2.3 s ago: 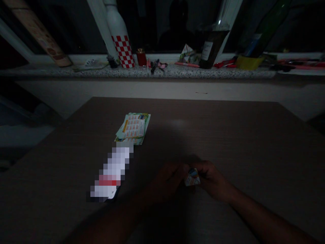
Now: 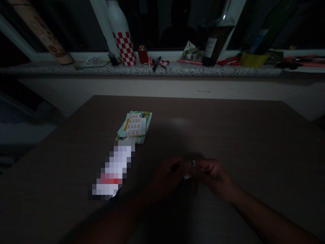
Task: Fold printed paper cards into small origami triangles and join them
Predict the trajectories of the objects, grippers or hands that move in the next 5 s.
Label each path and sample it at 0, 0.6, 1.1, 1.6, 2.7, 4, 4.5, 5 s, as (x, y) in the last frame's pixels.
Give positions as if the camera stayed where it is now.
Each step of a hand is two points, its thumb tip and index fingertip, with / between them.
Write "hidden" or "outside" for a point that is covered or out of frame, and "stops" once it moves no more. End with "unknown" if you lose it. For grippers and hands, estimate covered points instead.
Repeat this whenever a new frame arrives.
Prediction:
small folded paper origami triangle: (190, 169) (191, 182) (194, 185) (193, 172) (199, 180) (195, 177) (186, 174) (191, 164)
left hand: (190, 164)/(186, 176) (189, 172)/(185, 180) (190, 173)/(188, 180) (184, 165)/(182, 170) (198, 169)/(194, 178) (196, 171)/(192, 179) (191, 168)/(191, 175) (188, 170)/(190, 164)
right hand: (189, 171)/(190, 182) (190, 169)/(190, 177) (191, 170)/(195, 182) (196, 157)/(194, 166) (196, 156)/(194, 159) (199, 162)/(205, 185) (197, 167)/(193, 154) (200, 167)/(195, 167)

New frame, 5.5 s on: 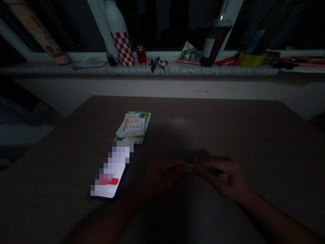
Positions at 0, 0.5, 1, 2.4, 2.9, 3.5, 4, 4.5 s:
small folded paper origami triangle: (191, 167) (189, 165) (190, 163) (190, 156) (185, 154) (187, 159) (183, 154) (179, 153)
left hand: (188, 169)/(191, 173) (188, 167)/(190, 166) (186, 165)/(187, 160) (188, 164)/(187, 162) (183, 158)/(184, 159) (185, 160)/(185, 163) (186, 157)/(183, 157) (183, 156)/(182, 158)
right hand: (196, 170)/(192, 173) (194, 167)/(191, 169) (194, 167)/(192, 170) (192, 161)/(190, 166) (189, 160)/(185, 156) (191, 161)/(198, 162) (187, 165)/(183, 154) (183, 162)/(176, 157)

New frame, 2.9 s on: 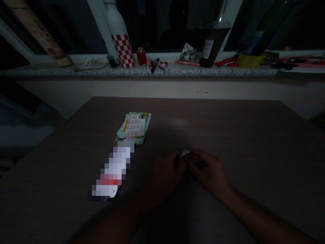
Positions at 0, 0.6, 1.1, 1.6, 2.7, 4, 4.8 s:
small folded paper origami triangle: (185, 155) (187, 159) (183, 154) (179, 153) (159, 128) stops
green printed paper card: (134, 127) (134, 127) (134, 127) (134, 127) (133, 128) (178, 129) (193, 163)
left hand: (183, 158)/(184, 159) (185, 161)/(184, 163) (186, 157)/(183, 157) (183, 156)/(182, 158) (138, 135)/(139, 128) (179, 141)/(180, 142) (180, 149)/(178, 149)
right hand: (189, 160)/(185, 156) (191, 161)/(197, 161) (187, 165)/(183, 154) (183, 162)/(176, 157) (161, 128)/(159, 130) (185, 142)/(182, 128) (196, 156)/(195, 142)

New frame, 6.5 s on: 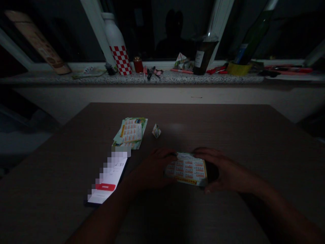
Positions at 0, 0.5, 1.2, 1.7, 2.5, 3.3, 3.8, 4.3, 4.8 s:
green printed paper card: (187, 169) (184, 164) (190, 160) (192, 163) (187, 163) (184, 166) (185, 168) stops
left hand: (175, 182)/(179, 160) (175, 180)/(179, 159) (174, 161)/(175, 151) (183, 174)/(193, 167) (183, 174)/(190, 166) (170, 164)/(177, 153) (173, 164)/(176, 156) stops
right hand: (206, 192)/(193, 157) (203, 169)/(196, 168) (201, 152)/(199, 154) (202, 153)/(198, 152) (194, 164)/(188, 157) (191, 169)/(185, 156) (191, 171)/(183, 162) (190, 174)/(180, 166) (189, 174)/(180, 168)

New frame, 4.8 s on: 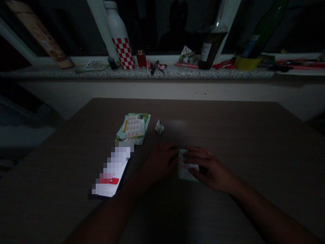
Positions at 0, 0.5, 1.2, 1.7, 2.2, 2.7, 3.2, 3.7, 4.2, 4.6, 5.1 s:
left hand: (178, 160)/(181, 152) (179, 160)/(181, 153) (181, 163)/(181, 153) (183, 162)/(181, 153) (184, 158)/(181, 150) (187, 159)/(186, 163) (187, 157)/(186, 159) (187, 157)/(187, 160) stops
right hand: (192, 170)/(183, 164) (192, 170)/(182, 163) (191, 170)/(182, 160) (189, 160)/(190, 145) (193, 158)/(197, 141) (194, 160)/(199, 141) (192, 159)/(196, 141) stops

